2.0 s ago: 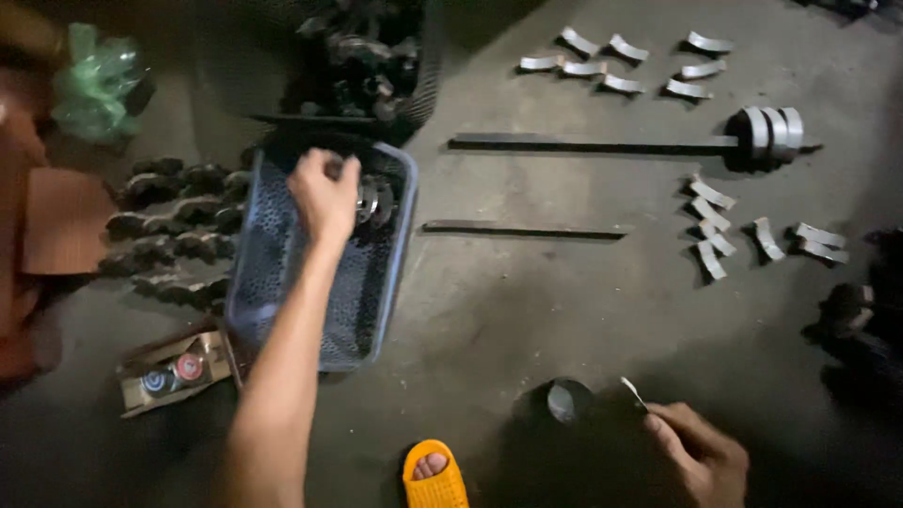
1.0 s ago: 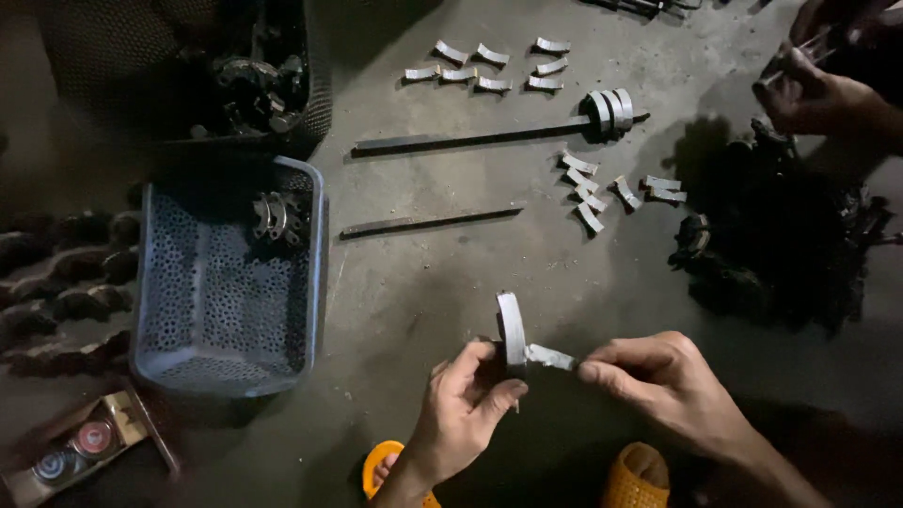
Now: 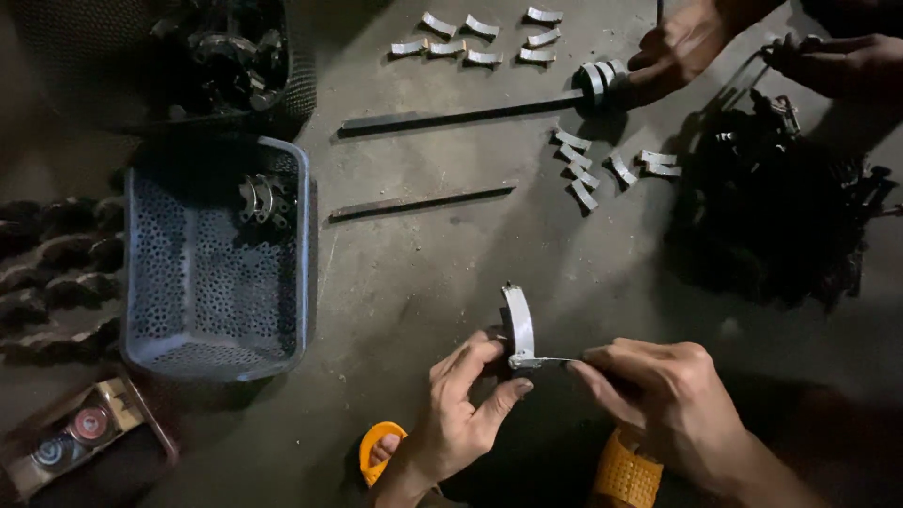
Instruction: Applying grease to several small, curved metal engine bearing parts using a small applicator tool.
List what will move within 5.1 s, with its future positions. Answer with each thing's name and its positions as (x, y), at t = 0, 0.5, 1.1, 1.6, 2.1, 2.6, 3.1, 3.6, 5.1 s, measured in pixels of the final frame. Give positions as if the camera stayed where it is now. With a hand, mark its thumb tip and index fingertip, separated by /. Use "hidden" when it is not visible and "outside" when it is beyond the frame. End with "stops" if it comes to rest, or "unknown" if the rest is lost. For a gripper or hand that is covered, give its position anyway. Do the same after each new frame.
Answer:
flat metal grease applicator: (547, 361) (559, 351) (576, 353) (628, 319) (567, 378) (576, 343) (536, 338) (532, 312) (551, 359)
curved metal bearing part: (519, 326) (541, 343) (555, 373) (527, 260) (575, 79) (580, 88) stops
curved metal bearing part: hidden hidden hidden hidden hidden hidden (247, 202) (253, 197) (511, 335)
left hand: (531, 384)/(512, 361) (525, 397)/(525, 375) (527, 419)/(527, 394) (515, 308)/(515, 298) (568, 106)/(560, 86) (510, 185)/(515, 181) (249, 218)/(241, 216) (267, 222)/(261, 206) (519, 393)/(508, 368)
right hand: (583, 380)/(586, 382) (592, 373)/(594, 379) (600, 369)/(618, 402) (636, 346)/(625, 368) (582, 397)/(577, 401) (590, 361)/(582, 368) (552, 359)/(550, 363) (560, 334)/(557, 311) (581, 378)/(589, 387)

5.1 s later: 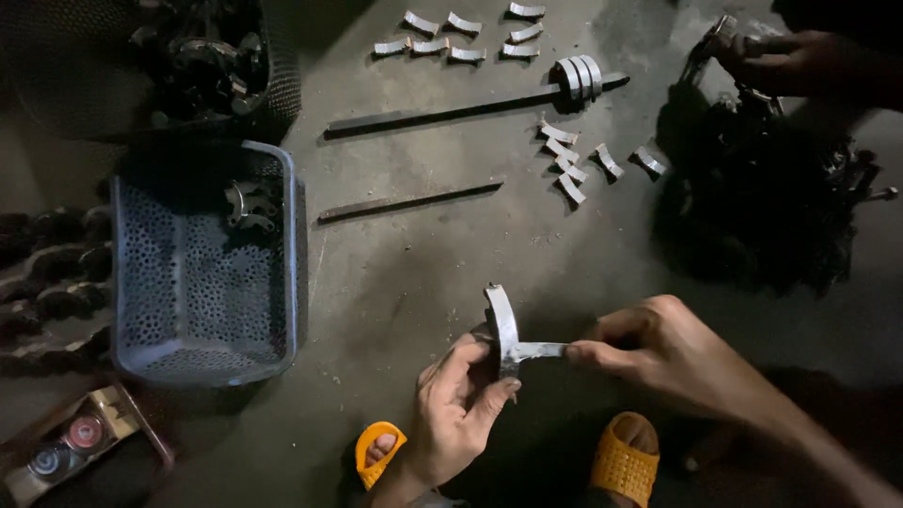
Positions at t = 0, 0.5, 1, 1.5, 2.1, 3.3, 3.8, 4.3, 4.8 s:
flat metal grease applicator: (545, 350) (528, 358) (549, 370) (535, 368) (548, 342) (562, 354) (604, 336) (542, 363) (545, 367)
curved metal bearing part: (504, 327) (518, 338) (502, 335) (507, 338) (507, 340) (536, 370) (512, 351) (506, 344) (521, 351)
left hand: (513, 385)/(502, 361) (518, 396)/(512, 380) (513, 392)/(505, 361) (519, 393)/(502, 374) (514, 395)/(502, 368) (523, 415)/(515, 396) (517, 408)/(503, 394) (514, 396)/(502, 379) (517, 405)/(506, 384)
right hand: (575, 367)/(583, 377) (564, 372)/(547, 343) (593, 380)/(585, 370) (567, 392)/(563, 377) (587, 377)/(576, 359) (595, 375)/(582, 373) (635, 363)/(620, 365) (570, 387)/(568, 382) (580, 392)/(573, 378)

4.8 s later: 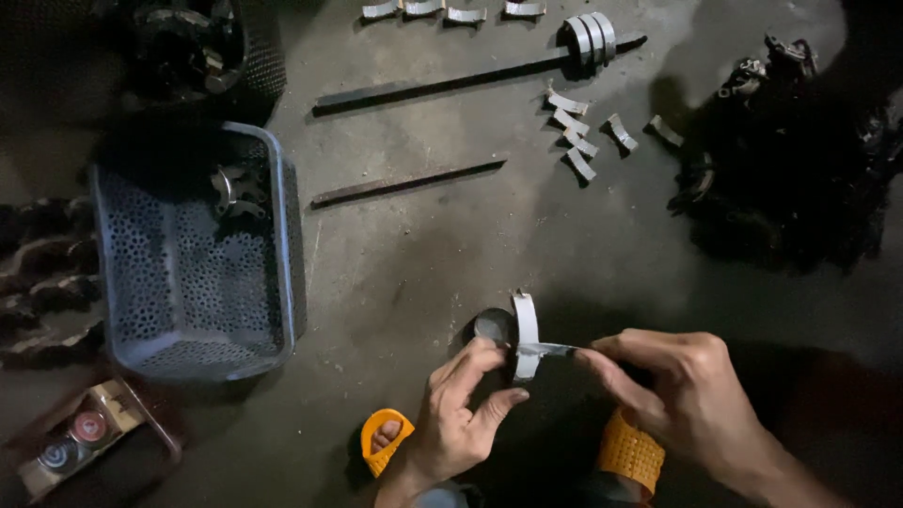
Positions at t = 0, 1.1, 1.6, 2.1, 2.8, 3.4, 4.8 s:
flat metal grease applicator: (553, 350) (581, 331) (580, 279) (531, 286) (482, 322) (519, 352) (517, 358)
small metal grease cup: (492, 327) (492, 327) (492, 327) (501, 332) (442, 343) (460, 382) (465, 333)
curved metal bearing part: (528, 336) (552, 41) (563, 45) stops
left hand: (523, 391)/(511, 369) (552, 70)/(546, 68) (530, 76)/(536, 63) (502, 352)/(475, 300) (395, 327)/(452, 309) (421, 376)/(483, 334) (422, 298)/(486, 294)
right hand: (590, 377)/(583, 362) (596, 353)/(583, 362) (593, 302)/(586, 326) (536, 317)/(521, 311) (539, 359)/(507, 308) (586, 422)/(552, 352) (570, 401)/(576, 392)

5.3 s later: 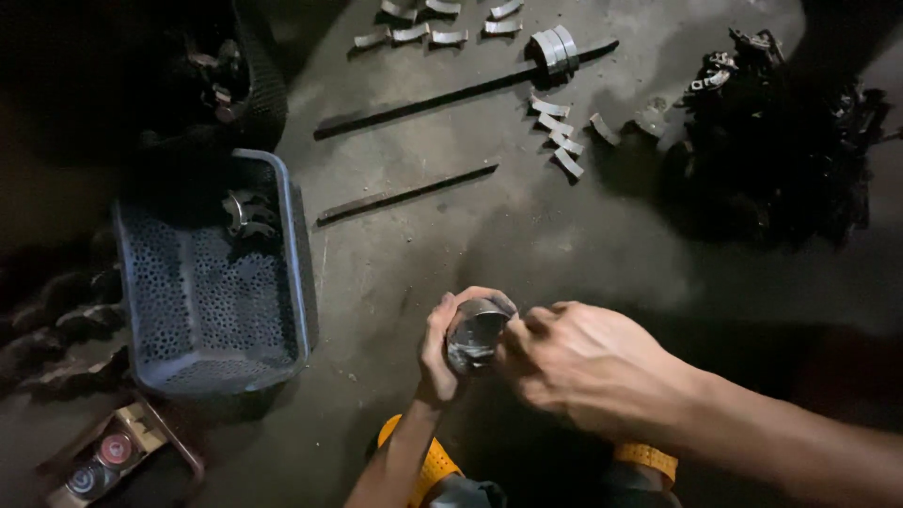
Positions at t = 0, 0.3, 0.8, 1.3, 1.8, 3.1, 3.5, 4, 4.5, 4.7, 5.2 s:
flat metal grease applicator: (510, 338) (508, 339) (497, 368) (505, 371) (504, 325) (515, 325) (522, 328) (524, 326) (518, 332) (519, 354) (521, 339)
small metal grease cup: (478, 333) (475, 332) (471, 346) (475, 349) (474, 321) (489, 344) (489, 347) (492, 346) (495, 349) (496, 352) (469, 341)
left hand: (442, 300)/(505, 304) (415, 303)/(491, 291) (437, 339)/(486, 312) (447, 346)/(488, 310) (419, 292)/(481, 277) (447, 298)/(500, 323) (445, 296)/(498, 324) (448, 300)/(500, 326) (458, 301)/(507, 338) (455, 312)/(508, 333) (439, 319)/(482, 323)
right hand: (552, 369)/(517, 349) (574, 362)/(537, 315) (519, 380)/(528, 392) (523, 390)/(532, 405) (541, 354)/(554, 343) (553, 351)/(531, 317) (563, 320)/(559, 330) (573, 346)/(544, 312) (569, 342)/(528, 316) (567, 343)/(530, 334) (570, 357)/(553, 322)

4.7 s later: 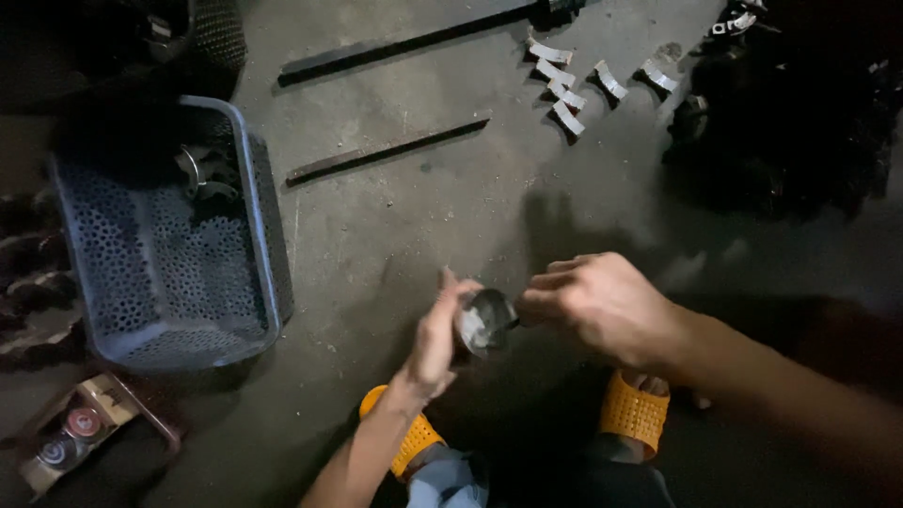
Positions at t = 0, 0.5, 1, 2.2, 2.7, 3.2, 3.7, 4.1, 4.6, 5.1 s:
flat metal grease applicator: (511, 322) (513, 310) (504, 314) (535, 269) (534, 252) (538, 261) (531, 323) (533, 316) (522, 323) (535, 334)
small metal grease cup: (485, 322) (455, 310) (465, 319) (501, 294) stops
curved metal bearing part: hidden hidden hidden (175, 165) (197, 162) (315, 272) (474, 287) (485, 298) (491, 307) (484, 305)
left hand: (441, 279)/(499, 302) (423, 286)/(470, 290) (425, 281)/(481, 292) (500, 322)/(487, 267) (210, 191)/(193, 177) (322, 282)/(330, 262) (497, 352)/(482, 331) (502, 363)/(485, 337) (502, 371)/(491, 341) (503, 366)/(487, 344)
right hand: (562, 312)/(523, 300) (566, 331)/(548, 293) (559, 342)/(541, 301) (564, 298)/(564, 284) (567, 275)/(569, 258) (567, 289)/(563, 284) (561, 345)/(569, 360) (574, 327)/(585, 337) (561, 336)/(551, 307) (575, 362)/(577, 345)

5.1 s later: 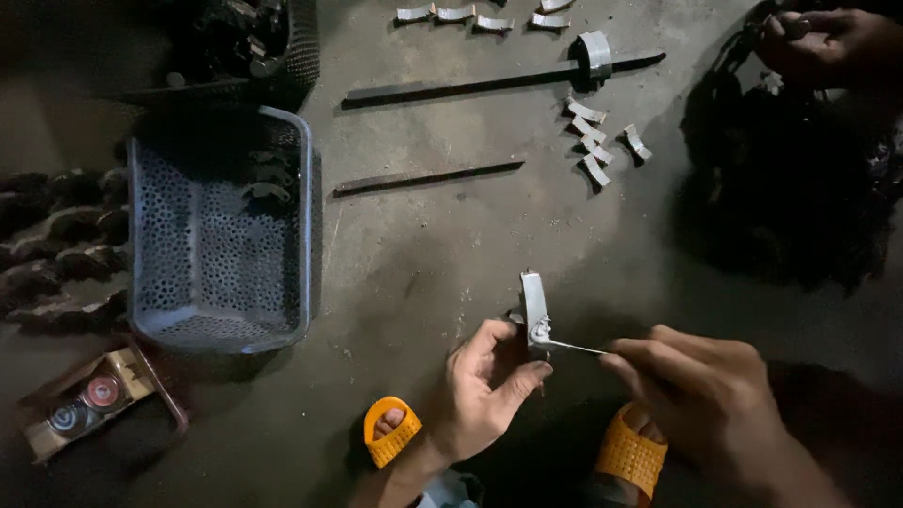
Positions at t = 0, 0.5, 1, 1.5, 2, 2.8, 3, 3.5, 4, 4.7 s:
flat metal grease applicator: (573, 347) (576, 342) (591, 334) (741, 268) (603, 332) (551, 310) (540, 277) (539, 288) (526, 334) (554, 331)
curved metal bearing part: (536, 312) (552, 323) (571, 350) (554, 310) (561, 63) (575, 52) stops
curved metal bearing part: hidden hidden hidden hidden hidden (241, 185) (260, 206) (345, 289) (514, 305) (503, 309)
left hand: (543, 372)/(530, 351) (549, 379)/(529, 359) (549, 395)/(544, 371) (542, 360)/(544, 338) (558, 97)/(553, 86) (248, 180)/(242, 180) (289, 207)/(271, 215) (362, 312)/(365, 292) (525, 366)/(511, 345) (515, 366)/(503, 349)
right hand: (609, 375)/(612, 361) (613, 370)/(611, 355) (625, 364)/(620, 356) (689, 325)/(703, 316) (616, 354)/(608, 355) (570, 334)/(566, 325) (567, 307)/(565, 285) (562, 308)/(554, 324) (557, 352)/(551, 361) (589, 357)/(587, 351)

